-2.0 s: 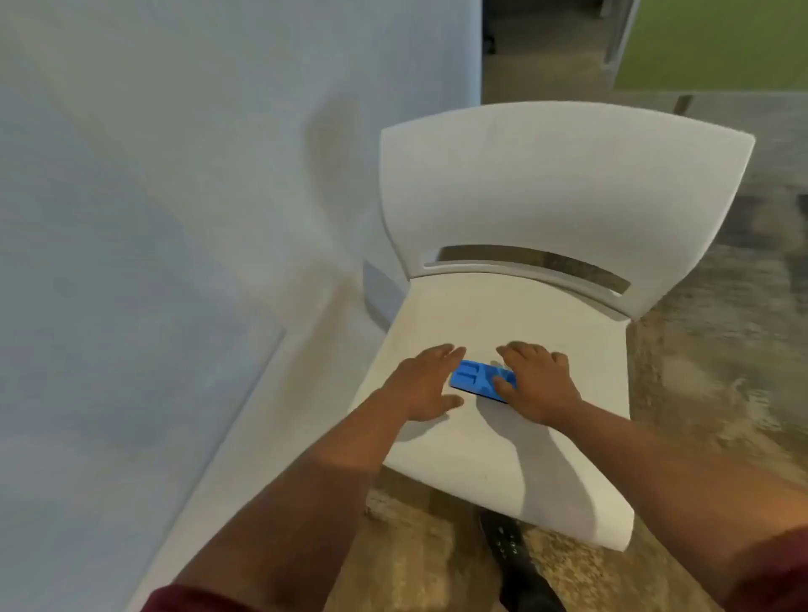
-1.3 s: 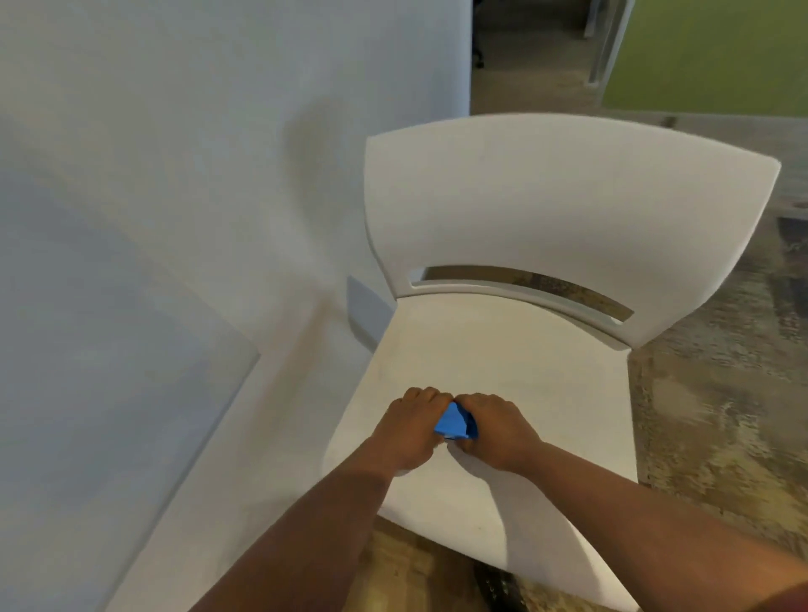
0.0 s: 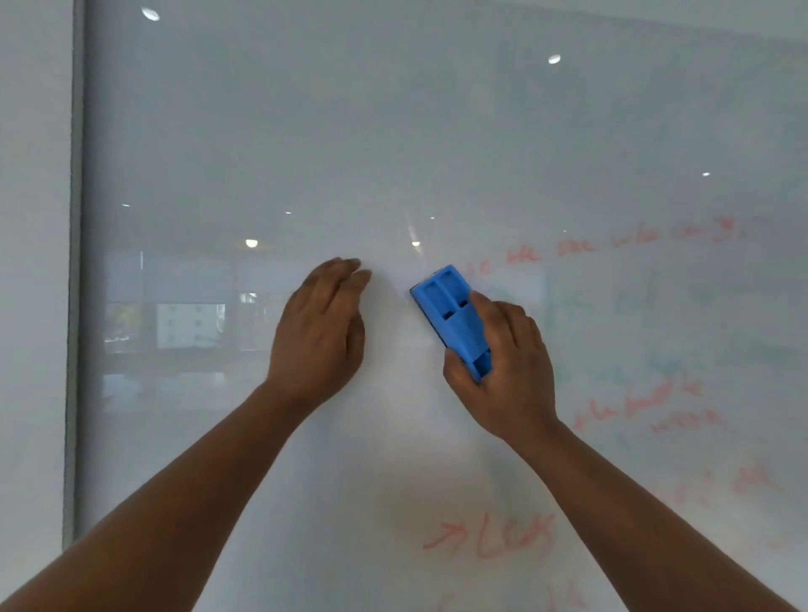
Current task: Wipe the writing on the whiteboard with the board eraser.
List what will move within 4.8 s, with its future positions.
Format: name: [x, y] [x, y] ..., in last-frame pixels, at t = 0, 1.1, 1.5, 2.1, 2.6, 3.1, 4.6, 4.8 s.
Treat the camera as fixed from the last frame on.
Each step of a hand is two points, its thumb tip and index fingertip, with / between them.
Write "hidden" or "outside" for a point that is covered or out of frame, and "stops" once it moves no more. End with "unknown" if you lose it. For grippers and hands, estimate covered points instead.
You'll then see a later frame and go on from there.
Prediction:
blue board eraser: [457, 322] [497, 288] [510, 284] [441, 309] [417, 383] [462, 394] [557, 259] [521, 275]
left hand: [342, 312]/[356, 275] [344, 307]/[364, 267] [346, 307]/[364, 265] [352, 308]/[363, 267] [345, 310]/[361, 271] [345, 311]/[362, 274] [452, 257]/[456, 224] [451, 255]/[454, 224]
right hand: [452, 350]/[475, 295] [484, 291]/[494, 255] [488, 291]/[500, 256] [426, 344]/[424, 304] [409, 414]/[399, 381] [470, 392]/[477, 375] [552, 276]/[557, 255] [521, 291]/[528, 271]

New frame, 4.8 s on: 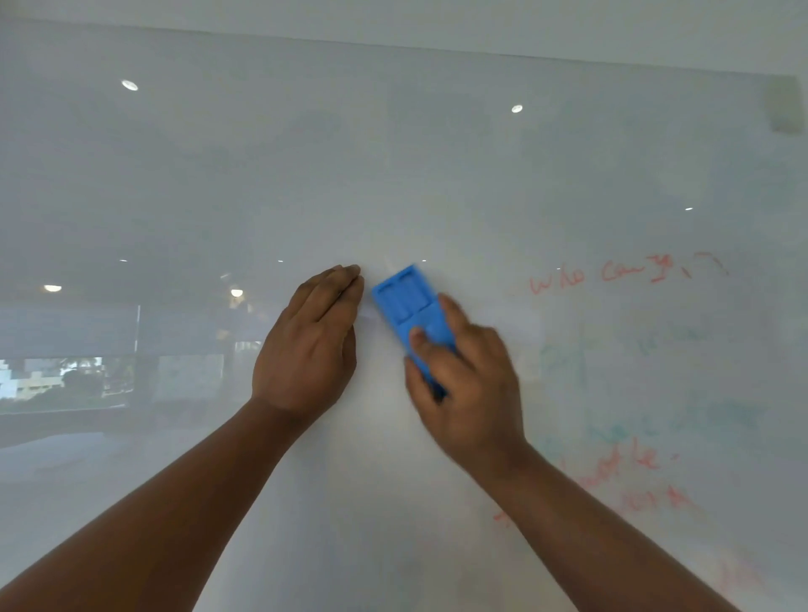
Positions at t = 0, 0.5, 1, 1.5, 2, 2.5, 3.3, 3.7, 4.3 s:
blue board eraser: [420, 331] [506, 306] [612, 266] [665, 255] [697, 270] [713, 280] [530, 352] [561, 302] [552, 356]
left hand: [335, 311]/[344, 274] [384, 313]/[389, 282] [456, 292]/[464, 258] [467, 292]/[473, 247] [469, 304]/[495, 263] [459, 308]/[489, 277] [453, 314]/[472, 272] [438, 327]/[470, 269] [424, 349]/[451, 301]
right hand: [421, 349]/[428, 326] [527, 317]/[538, 289] [593, 288]/[610, 262] [664, 278]/[677, 247] [696, 294]/[715, 260] [667, 312]/[685, 281] [549, 368]/[555, 333] [588, 321]/[596, 284] [555, 381]/[563, 352]

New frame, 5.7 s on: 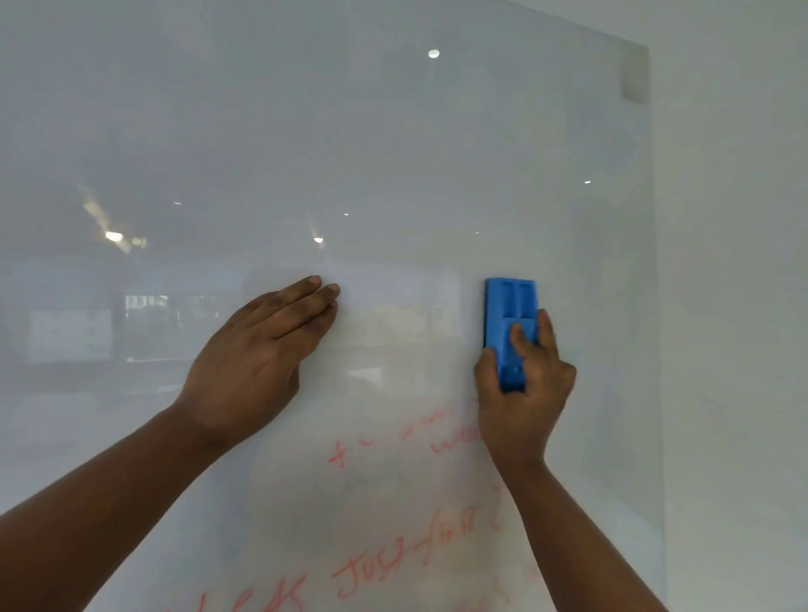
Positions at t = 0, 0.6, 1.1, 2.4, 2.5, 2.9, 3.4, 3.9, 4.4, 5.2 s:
blue board eraser: [513, 334] [544, 339] [560, 354] [325, 447] [374, 432] [358, 449] [554, 402] [403, 461] [218, 528] [176, 504]
left hand: [283, 338]/[333, 301] [339, 348]/[397, 299] [351, 343]/[397, 304] [264, 386]/[288, 344] [256, 389]/[286, 343] [257, 394]/[289, 354] [272, 413]/[331, 370] [271, 411]/[325, 378] [137, 438]/[187, 394] [10, 478]/[57, 420]
right hand: [478, 350]/[497, 328] [540, 348]/[563, 329] [540, 371]/[562, 349] [318, 472]/[339, 437] [361, 453]/[383, 420] [350, 476]/[364, 446] [528, 423]/[552, 398] [376, 486]/[406, 459] [209, 555]/[236, 525] [137, 547]/[155, 521]

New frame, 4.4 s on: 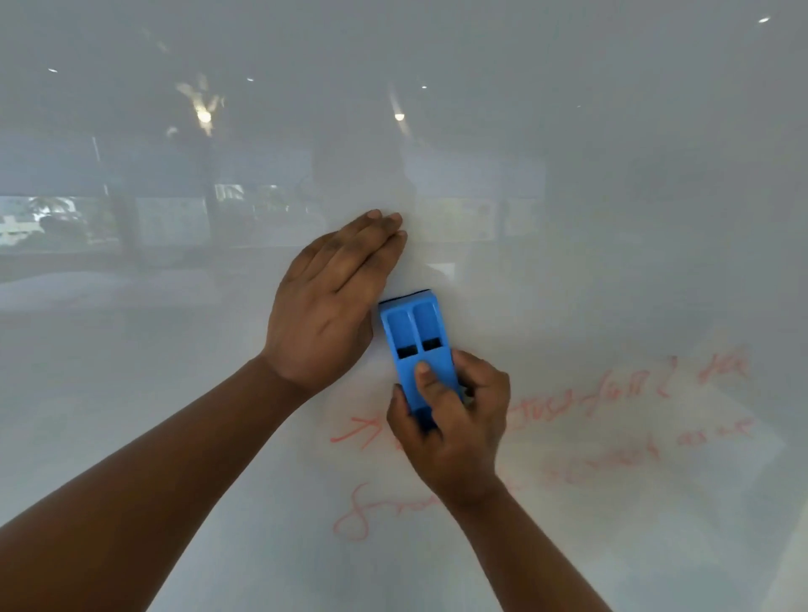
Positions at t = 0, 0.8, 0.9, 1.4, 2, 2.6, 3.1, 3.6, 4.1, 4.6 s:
blue board eraser: [419, 357] [388, 331] [345, 369] [302, 379] [441, 390] [370, 415] [383, 461] [387, 500] [458, 482] [516, 424]
left hand: [347, 270]/[388, 232] [259, 292]/[286, 244] [256, 294]/[277, 247] [244, 335]/[256, 270] [286, 361]/[316, 308] [284, 366]/[318, 316] [289, 374]/[326, 334] [296, 426]/[335, 391] [293, 423]/[331, 381] [369, 421]/[400, 381]
right hand: [413, 378]/[437, 356] [356, 363]/[373, 342] [332, 392]/[342, 375] [306, 395]/[314, 381] [407, 398]/[430, 378] [354, 441]/[367, 420] [360, 473]/[375, 451] [378, 494]/[386, 478] [426, 484]/[447, 469] [474, 442]/[501, 424]

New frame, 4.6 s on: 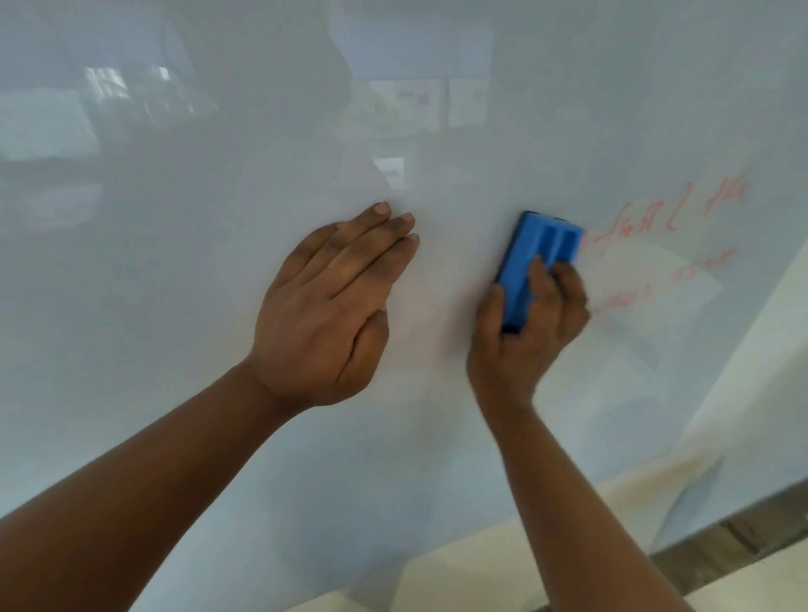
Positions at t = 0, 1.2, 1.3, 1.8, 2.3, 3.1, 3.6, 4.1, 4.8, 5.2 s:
blue board eraser: [534, 271] [589, 229] [551, 280] [619, 269] [604, 280] [577, 274] [657, 236] [684, 244] [707, 233] [713, 254]
left hand: [380, 279]/[408, 231] [498, 242]/[519, 187] [517, 247]/[536, 195] [546, 250]/[568, 180] [554, 251]/[569, 188] [579, 237]/[584, 175] [619, 212]/[641, 156] [640, 202]/[662, 143] [699, 209]/[723, 150] [691, 216]/[718, 162]
right hand: [486, 299]/[517, 275] [553, 265]/[573, 225] [531, 306]/[536, 273] [593, 272]/[621, 233] [581, 294]/[611, 260] [552, 288]/[579, 253] [636, 274]/[655, 243] [661, 261]/[678, 236] [711, 242]/[731, 213] [711, 259]/[744, 230]

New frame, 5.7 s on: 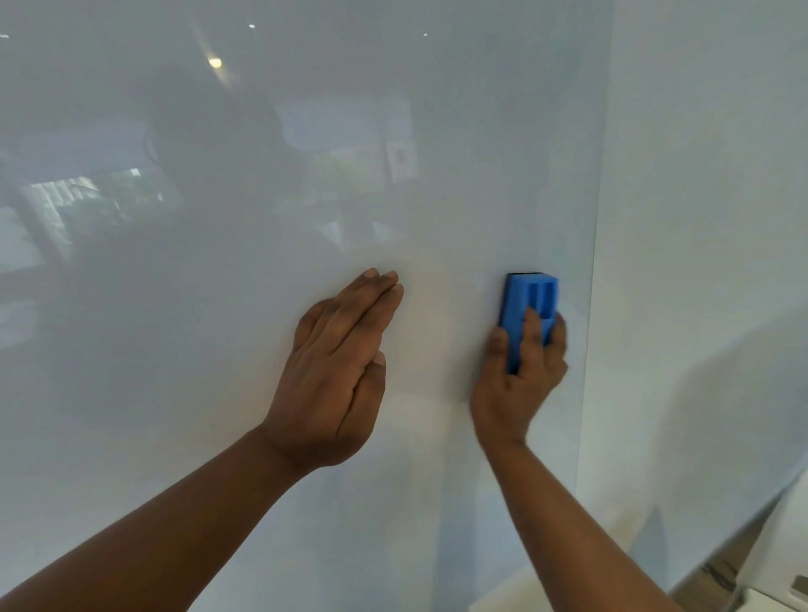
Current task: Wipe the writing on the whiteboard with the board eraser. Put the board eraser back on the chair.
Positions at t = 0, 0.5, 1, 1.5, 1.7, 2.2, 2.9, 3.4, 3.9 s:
blue board eraser: [528, 322] [457, 345] [241, 227] outside outside outside outside [221, 472] [738, 610]
left hand: [367, 344]/[388, 285] [296, 382]/[328, 314] outside outside outside unknown
right hand: [502, 338]/[530, 312] [448, 351]/[477, 316] [220, 253]/[246, 193] outside outside outside outside [205, 505]/[223, 434] outside/[781, 588]

